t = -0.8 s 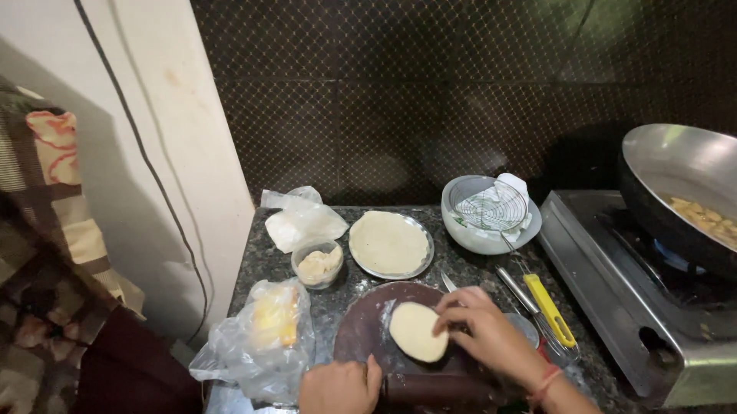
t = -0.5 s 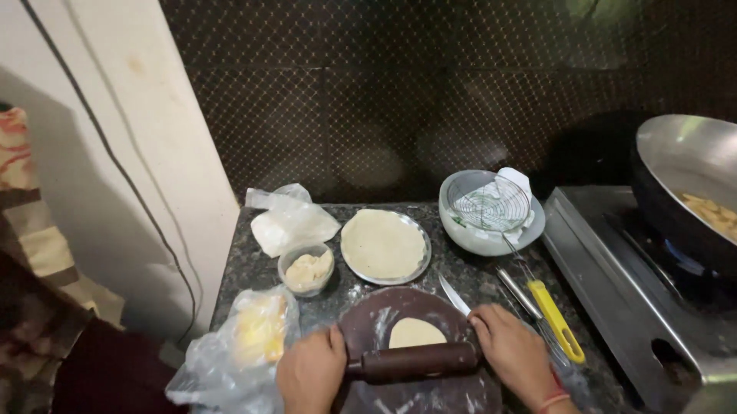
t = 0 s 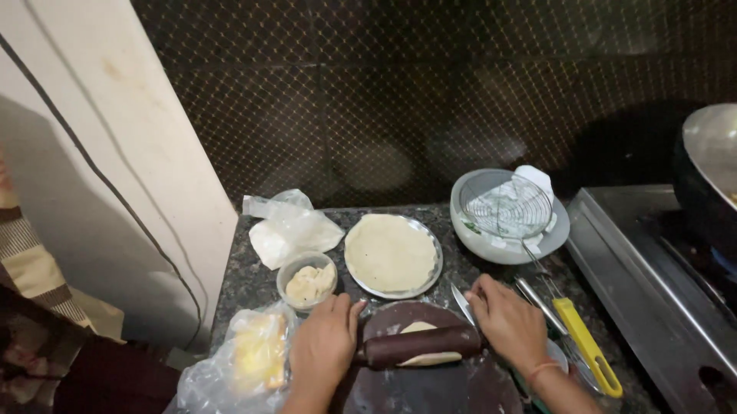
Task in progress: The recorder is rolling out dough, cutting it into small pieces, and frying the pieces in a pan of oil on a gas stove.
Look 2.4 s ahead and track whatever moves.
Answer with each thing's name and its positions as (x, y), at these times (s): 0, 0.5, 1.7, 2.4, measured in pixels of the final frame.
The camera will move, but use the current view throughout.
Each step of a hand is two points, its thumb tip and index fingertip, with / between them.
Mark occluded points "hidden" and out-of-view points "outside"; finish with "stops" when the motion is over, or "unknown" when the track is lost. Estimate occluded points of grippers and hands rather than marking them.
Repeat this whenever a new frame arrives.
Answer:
dark wooden rolling pin: (419, 344) (423, 405) outside (421, 349)
small flattened dough disc: (426, 348) (429, 402) (426, 379) (424, 355)
left hand: (361, 304)/(346, 312) (356, 377)/(338, 382) (371, 383)/(344, 407) (356, 299)/(345, 313)
right hand: (468, 294)/(478, 294) (487, 362)/(501, 367) (500, 385)/(488, 384) (470, 300)/(477, 301)

